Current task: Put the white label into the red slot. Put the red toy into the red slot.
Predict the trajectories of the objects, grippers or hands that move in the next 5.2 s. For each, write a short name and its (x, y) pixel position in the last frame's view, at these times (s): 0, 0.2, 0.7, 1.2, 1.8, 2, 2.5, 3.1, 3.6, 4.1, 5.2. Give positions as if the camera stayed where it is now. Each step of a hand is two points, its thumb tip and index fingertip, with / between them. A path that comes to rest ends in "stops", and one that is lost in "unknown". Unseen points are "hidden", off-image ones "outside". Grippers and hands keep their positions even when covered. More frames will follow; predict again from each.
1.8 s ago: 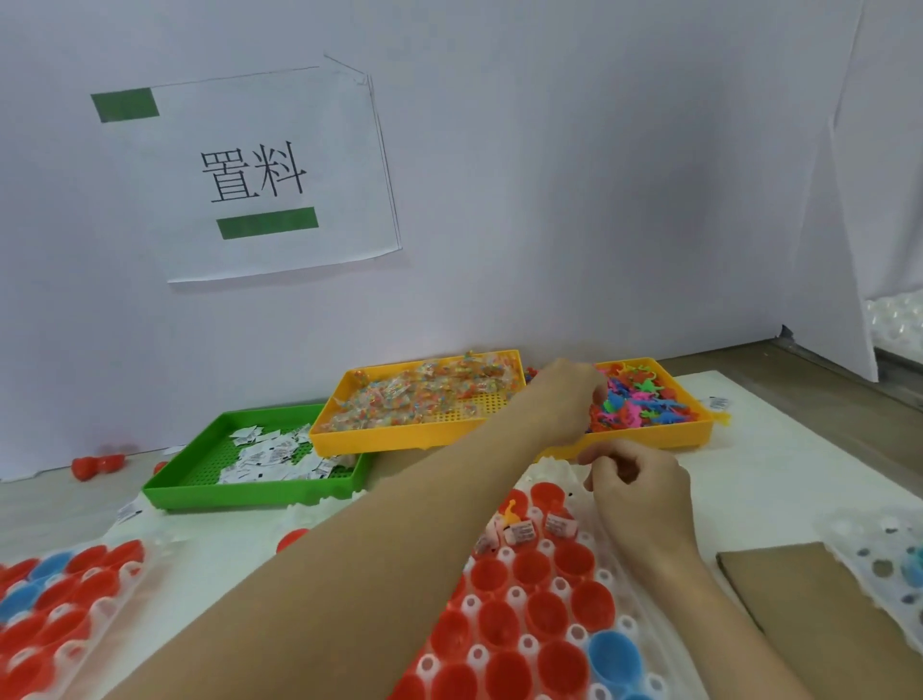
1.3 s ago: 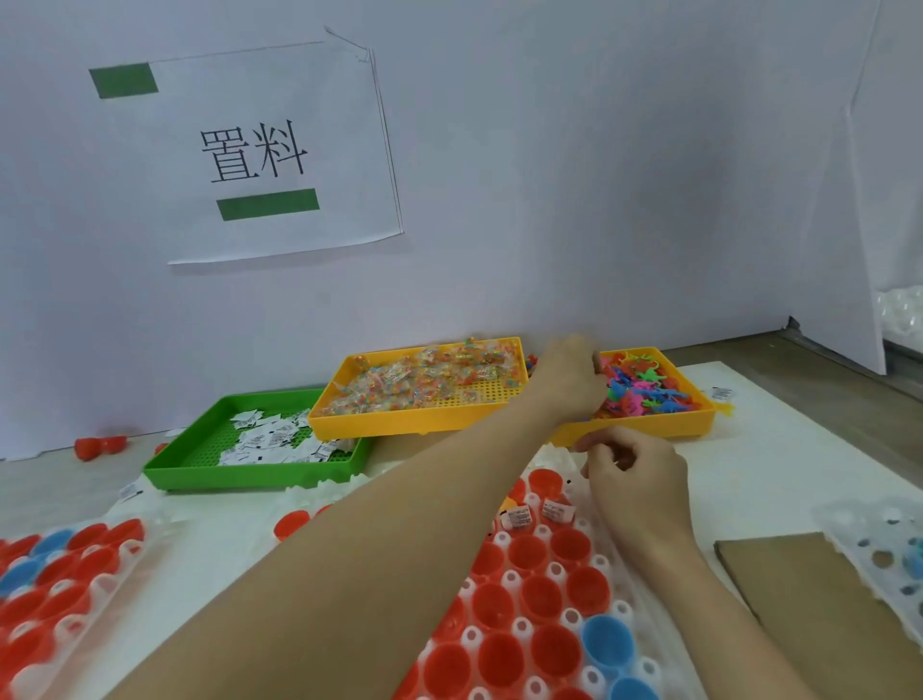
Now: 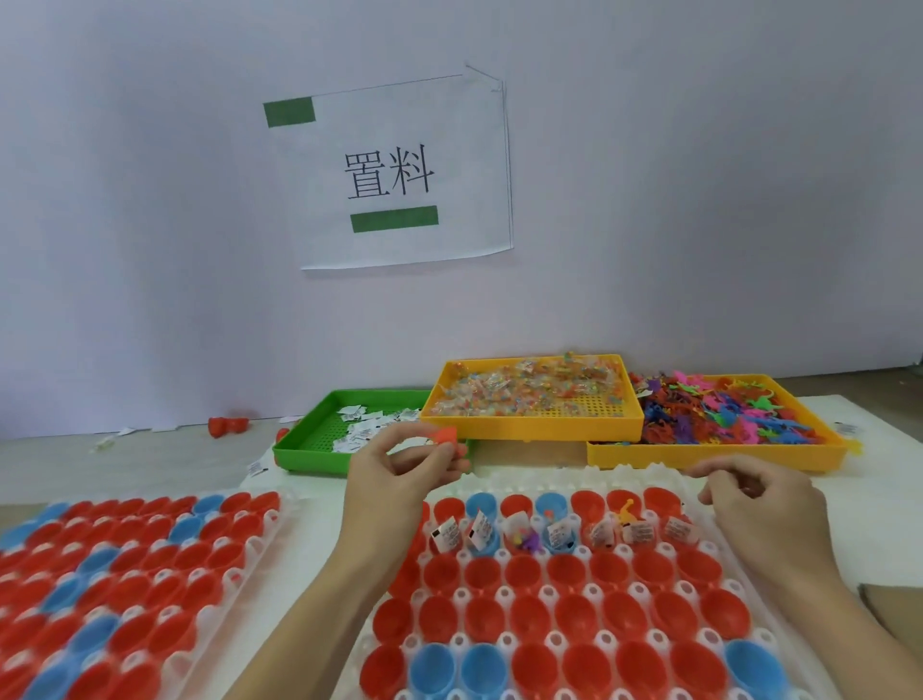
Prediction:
red plastic toy: (444, 436) (458, 422) (435, 415) (408, 519) (412, 533) stops
small clear packet: hidden hidden hidden hidden hidden hidden hidden hidden (517, 367) (469, 399) (410, 542)
left hand: (450, 446)/(450, 435) (465, 435)/(453, 424) (429, 427)/(421, 420) (405, 523)/(399, 521) (409, 537)/(405, 530) (411, 533)/(407, 518) (420, 429)/(438, 423) (531, 401)/(515, 391) (522, 376)/(530, 371) (450, 413)/(466, 405) (420, 529)/(415, 511)

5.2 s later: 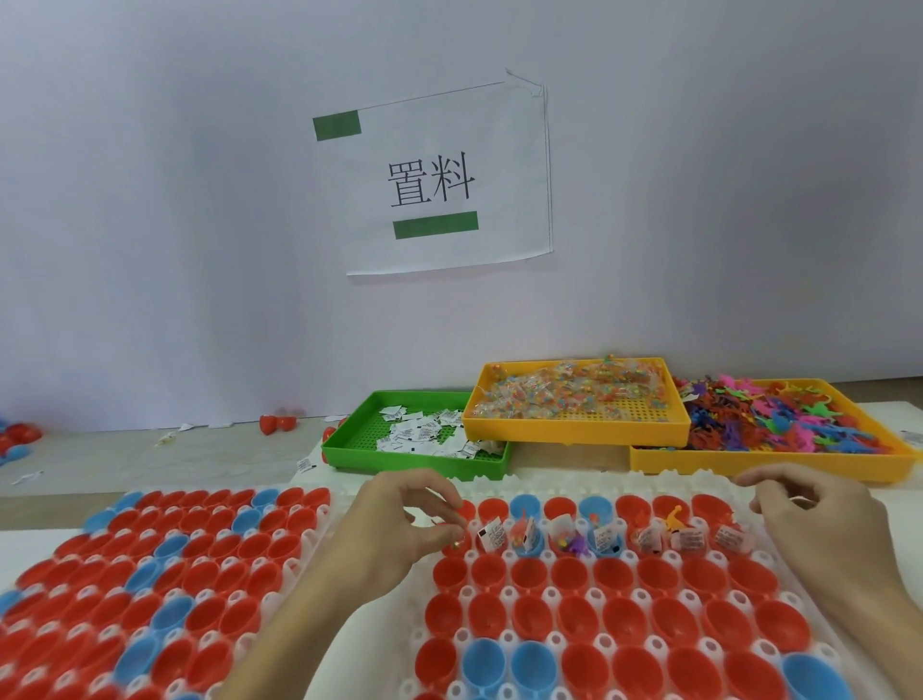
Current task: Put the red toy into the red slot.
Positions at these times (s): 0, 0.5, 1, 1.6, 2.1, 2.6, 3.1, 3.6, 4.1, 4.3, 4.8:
white printed label: hidden hidden hidden hidden (454, 398) (441, 452) (443, 519) (454, 533) stops
left hand: (466, 528)/(461, 511) (437, 437)/(435, 445) (429, 431)/(418, 433) (438, 414)/(437, 426) (456, 391)/(449, 394) (445, 449)/(447, 432) (449, 505)/(447, 502) (461, 518)/(461, 518) (463, 530)/(448, 514) (450, 528)/(442, 522) (456, 520)/(450, 480)

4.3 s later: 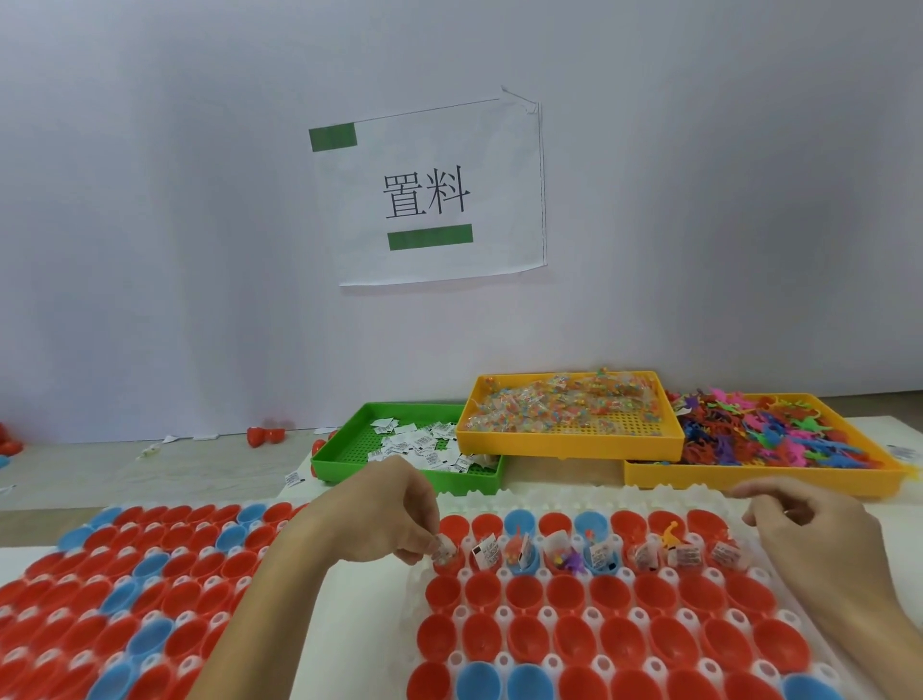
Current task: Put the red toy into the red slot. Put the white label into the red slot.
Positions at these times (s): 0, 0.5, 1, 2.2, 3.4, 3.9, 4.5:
purple plastic toy: hidden hidden hidden hidden (773, 614) (775, 633) (777, 610)
left hand: (443, 545)/(435, 538) (450, 536)/(443, 495) (385, 500)/(409, 505) (409, 493)/(428, 505) stops
right hand: (755, 493)/(724, 493) (753, 497)/(726, 497) (761, 498)/(731, 498) (713, 439)/(729, 435) (740, 581)/(740, 590) (741, 596)/(738, 610) (757, 575)/(749, 584)

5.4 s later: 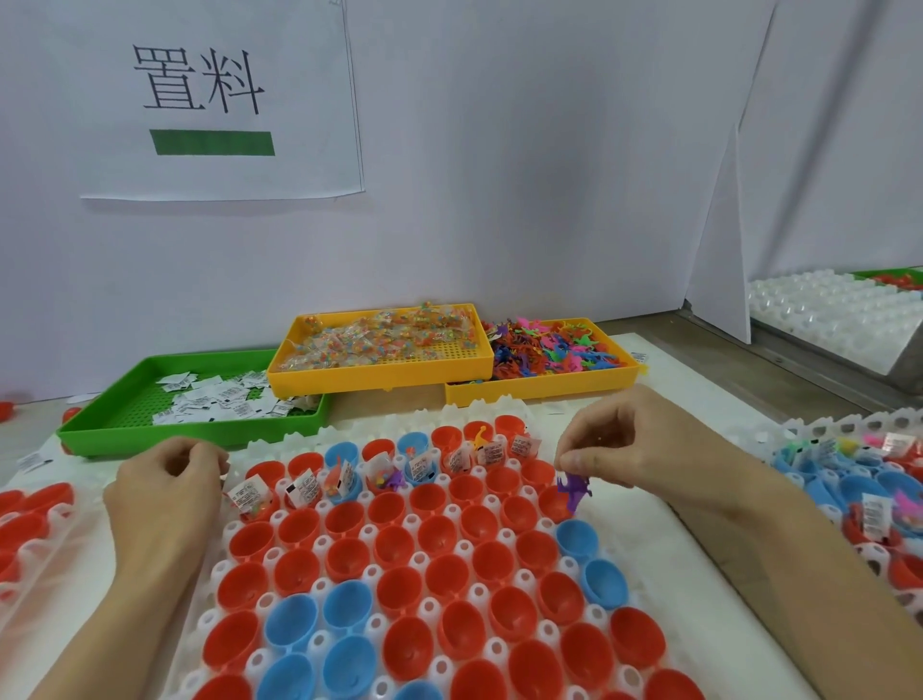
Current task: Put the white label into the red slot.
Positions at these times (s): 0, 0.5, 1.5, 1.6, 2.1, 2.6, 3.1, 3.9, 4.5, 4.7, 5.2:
purple plastic toy: (574, 488) (562, 470) (554, 490) stops
small clear packet: hidden hidden hidden hidden hidden (493, 350) (552, 497) stops
left hand: (208, 447)/(236, 451) (209, 448)/(237, 450) (209, 450)/(235, 458) (206, 451)/(231, 464) (202, 448)/(227, 468) (204, 445)/(231, 460) stops
right hand: (552, 457)/(554, 469) (549, 445)/(547, 453) (473, 343)/(465, 348) (450, 318)/(445, 323) (424, 349)/(432, 339) (466, 358)/(472, 338) (530, 486)/(529, 484) (547, 496)/(538, 505) (550, 490)/(527, 501) (541, 486)/(516, 490) (544, 496)/(517, 454)

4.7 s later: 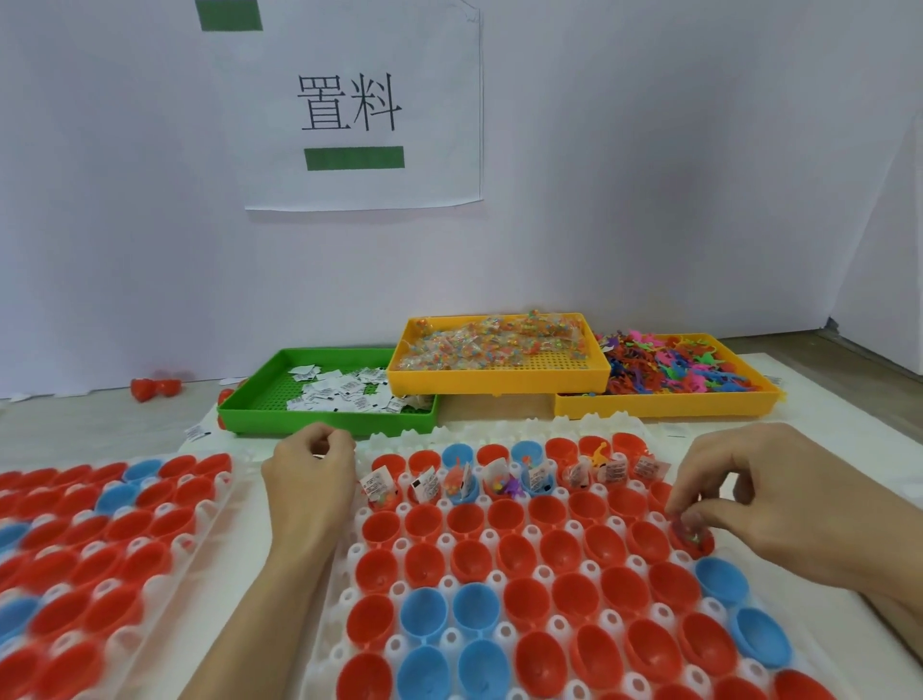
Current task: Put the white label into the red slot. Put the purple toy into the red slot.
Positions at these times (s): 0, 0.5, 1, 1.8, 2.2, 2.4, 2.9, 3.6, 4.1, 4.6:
white printed label: hidden hidden hidden (380, 332) (630, 420) (632, 416) (649, 424) (699, 528) hidden hidden
left hand: (338, 438)/(360, 450) (341, 438)/(363, 448) (337, 373)/(349, 369) (395, 331)/(387, 335) (655, 434)/(651, 434) (663, 430)/(642, 429) (646, 429)/(638, 424) (594, 395)/(605, 399) (603, 387)/(613, 387) (578, 350)/(595, 356)
right hand: (673, 515)/(653, 517) (678, 527)/(653, 477) (671, 440)/(667, 412) (674, 428)/(670, 412) (660, 461)/(627, 410) (662, 463)/(644, 433) (651, 438)/(665, 443) (697, 513)/(693, 524) (710, 523)/(689, 545) (711, 506)/(672, 532)

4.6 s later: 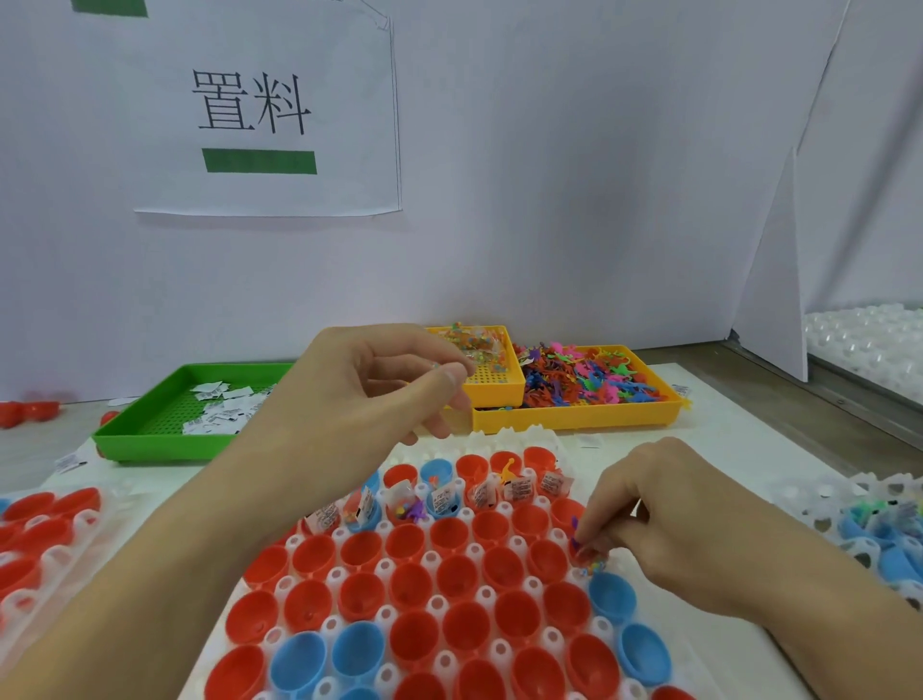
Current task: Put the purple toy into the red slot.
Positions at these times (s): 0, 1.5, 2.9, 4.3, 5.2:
left hand: (459, 370)/(478, 375) (583, 527)/(592, 535) (570, 523)/(584, 528) (434, 446)/(438, 439) (198, 476)/(234, 486)
right hand: (606, 520)/(566, 550) (612, 533)/(590, 539) (606, 543)/(589, 558) (601, 480)/(584, 484) (590, 458)/(583, 482)

